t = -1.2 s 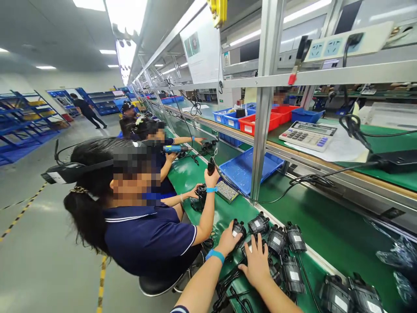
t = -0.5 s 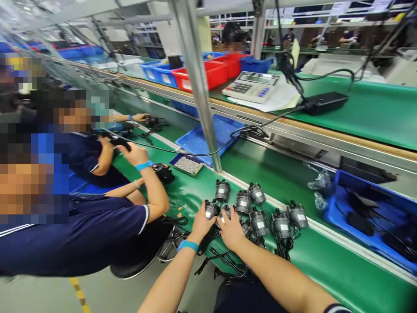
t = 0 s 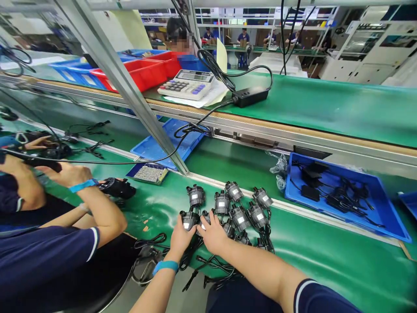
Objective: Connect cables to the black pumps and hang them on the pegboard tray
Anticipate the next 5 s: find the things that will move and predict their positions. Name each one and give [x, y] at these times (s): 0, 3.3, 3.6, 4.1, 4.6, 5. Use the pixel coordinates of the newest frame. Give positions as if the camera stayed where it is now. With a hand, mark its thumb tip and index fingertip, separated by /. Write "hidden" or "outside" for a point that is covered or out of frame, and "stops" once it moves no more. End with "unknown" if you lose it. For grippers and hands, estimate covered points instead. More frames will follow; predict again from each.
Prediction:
black pump with white label and cable: [190, 221] [326, 249] [322, 241] stops
black box with green circuit board and cables: [313, 178] [346, 174] [397, 238] [382, 266] [385, 276] outside
left hand: [194, 224]/[179, 214] [329, 258]/[317, 254] [328, 255]/[306, 240] [296, 309]/[292, 287] [264, 297]/[258, 304] [274, 295]/[275, 305]
right hand: [203, 241]/[197, 225] [359, 178]/[351, 178] outside [406, 278]/[395, 266] [342, 262]/[340, 262] outside/[387, 309]

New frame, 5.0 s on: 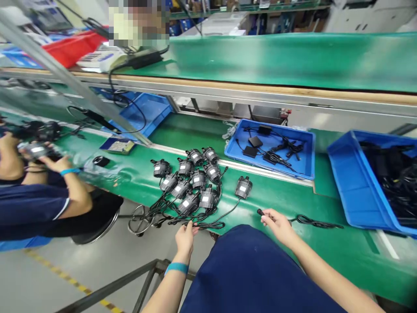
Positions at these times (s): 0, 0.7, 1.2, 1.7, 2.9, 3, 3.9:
left hand: [193, 218]/[194, 224] [241, 226]/[245, 222] [247, 231]/[252, 225] [248, 234]/[252, 228] [254, 235]/[251, 233] [252, 233]/[247, 231] [246, 226]/[247, 229]
right hand: [262, 217]/[260, 218] [256, 229]/[255, 234] [257, 230]/[264, 243] [259, 233]/[261, 244] [254, 229]/[258, 236] [251, 230]/[256, 232] [246, 234]/[251, 231]

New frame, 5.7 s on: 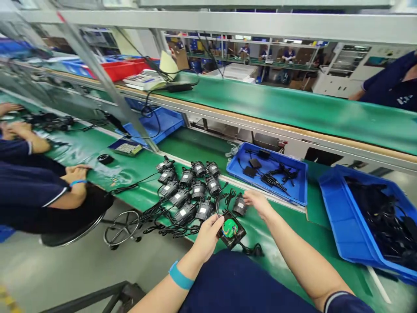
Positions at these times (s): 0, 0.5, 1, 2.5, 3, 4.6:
black pump with white label and cable: [241, 205] [230, 194] [219, 182] hidden hidden hidden
black box with green circuit board and cables: [231, 230] [163, 246] [42, 298] hidden outside outside
left hand: [225, 216]/[227, 220] [149, 222]/[164, 224] [25, 294]/[54, 271] unknown

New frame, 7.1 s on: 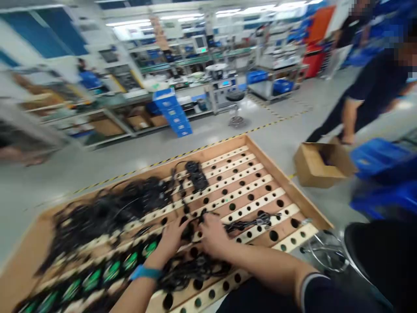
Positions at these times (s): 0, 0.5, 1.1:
black box with green circuit board and cables: [207, 221] [200, 226] [201, 227]
left hand: [180, 244]/[188, 222] [173, 252]/[187, 224] [203, 233]/[196, 214]
right hand: [201, 243]/[200, 230] [200, 238]/[205, 219] [224, 235]/[222, 217]

